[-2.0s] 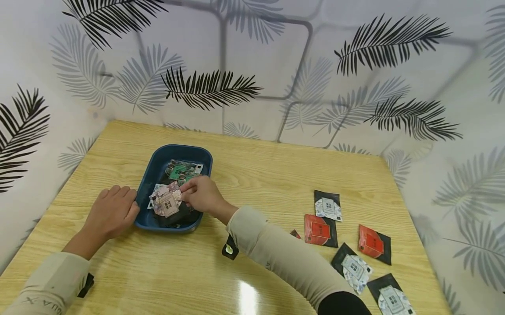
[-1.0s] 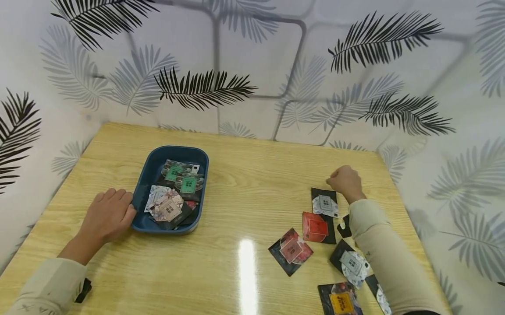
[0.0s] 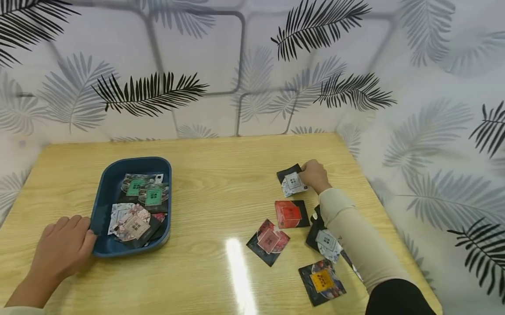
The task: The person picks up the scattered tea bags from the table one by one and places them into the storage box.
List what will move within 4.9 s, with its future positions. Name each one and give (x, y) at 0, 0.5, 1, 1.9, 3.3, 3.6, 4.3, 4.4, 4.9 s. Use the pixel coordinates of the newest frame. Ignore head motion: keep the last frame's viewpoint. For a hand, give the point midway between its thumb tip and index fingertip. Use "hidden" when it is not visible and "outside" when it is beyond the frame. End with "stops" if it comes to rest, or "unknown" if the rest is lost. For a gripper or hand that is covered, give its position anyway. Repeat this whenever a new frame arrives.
white and black tea bag: hidden (257, 159) (186, 163) (134, 189) (114, 196) stops
red and black tea bag: (291, 214) (291, 214) (291, 214) (291, 214) (291, 214) (286, 215) (286, 206) (284, 201) (268, 186)

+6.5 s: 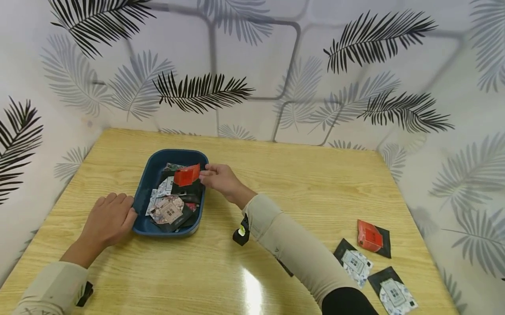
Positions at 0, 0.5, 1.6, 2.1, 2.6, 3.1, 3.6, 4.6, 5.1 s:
dark pink and black tea bag: (286, 269) (286, 269) (292, 252) (287, 246) (279, 226) (249, 201) (196, 195) (164, 197) (164, 197)
right hand: (210, 170) (237, 174) (286, 238) (284, 231) (284, 211) (261, 191) (216, 186) (216, 179) (289, 182)

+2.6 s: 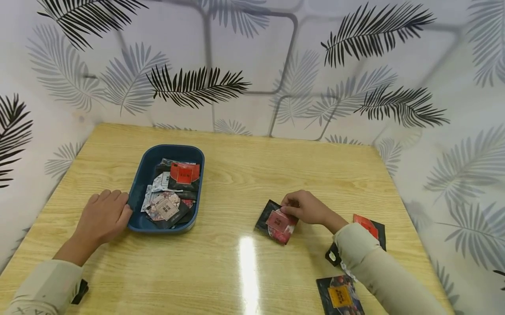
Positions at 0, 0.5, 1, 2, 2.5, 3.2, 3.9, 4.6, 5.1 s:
dark pink and black tea bag: (276, 222) (246, 198) (193, 191) (159, 194) stops
red and black tea bag: (370, 229) (370, 229) (370, 229) (370, 229) (370, 229) (370, 229) (369, 232) (365, 224) (342, 195)
right hand: (280, 206) (258, 187) (213, 182) (212, 175) (286, 177) (351, 214) (362, 225) (368, 214) (348, 195)

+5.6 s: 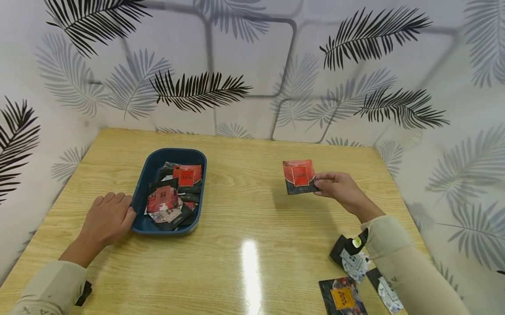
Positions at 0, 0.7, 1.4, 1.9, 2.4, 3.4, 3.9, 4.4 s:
red and black tea bag: (300, 177) (219, 171) (184, 174) (171, 173) stops
white and black tea bag: (350, 260) (350, 260) (350, 260) (350, 260) (350, 260) (349, 257) (347, 243) (339, 230)
right hand: (311, 179) (239, 173) (198, 173) (212, 172) (274, 182) (339, 247) (340, 228) (340, 213)

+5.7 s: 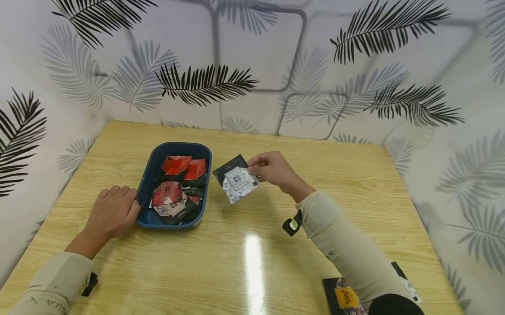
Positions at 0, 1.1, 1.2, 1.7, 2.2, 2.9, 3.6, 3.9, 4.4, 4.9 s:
white and black tea bag: (236, 179) (188, 191) stops
yellow-labelled black tea bag: (345, 297) (345, 297) (345, 297) (345, 297) (345, 297) (344, 293) (314, 252) (280, 219) (214, 188) (177, 194)
right hand: (250, 168) (237, 173) (249, 175) (306, 208) (326, 259) (330, 275) (314, 231) (289, 203) (230, 177) (197, 182)

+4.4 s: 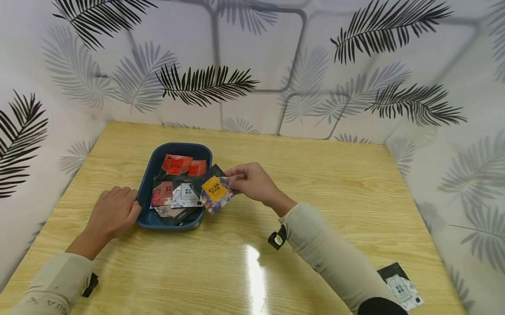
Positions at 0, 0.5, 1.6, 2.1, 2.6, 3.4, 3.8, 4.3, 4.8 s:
yellow-labelled black tea bag: (215, 189) (177, 195) (170, 207) stops
white and black tea bag: (400, 287) (400, 287) (400, 287) (400, 287) (402, 287) (342, 238) (264, 194) (213, 179) hidden
right hand: (231, 178) (198, 183) (292, 184) (366, 237) (389, 273) (347, 223) (280, 182) (230, 169) unknown

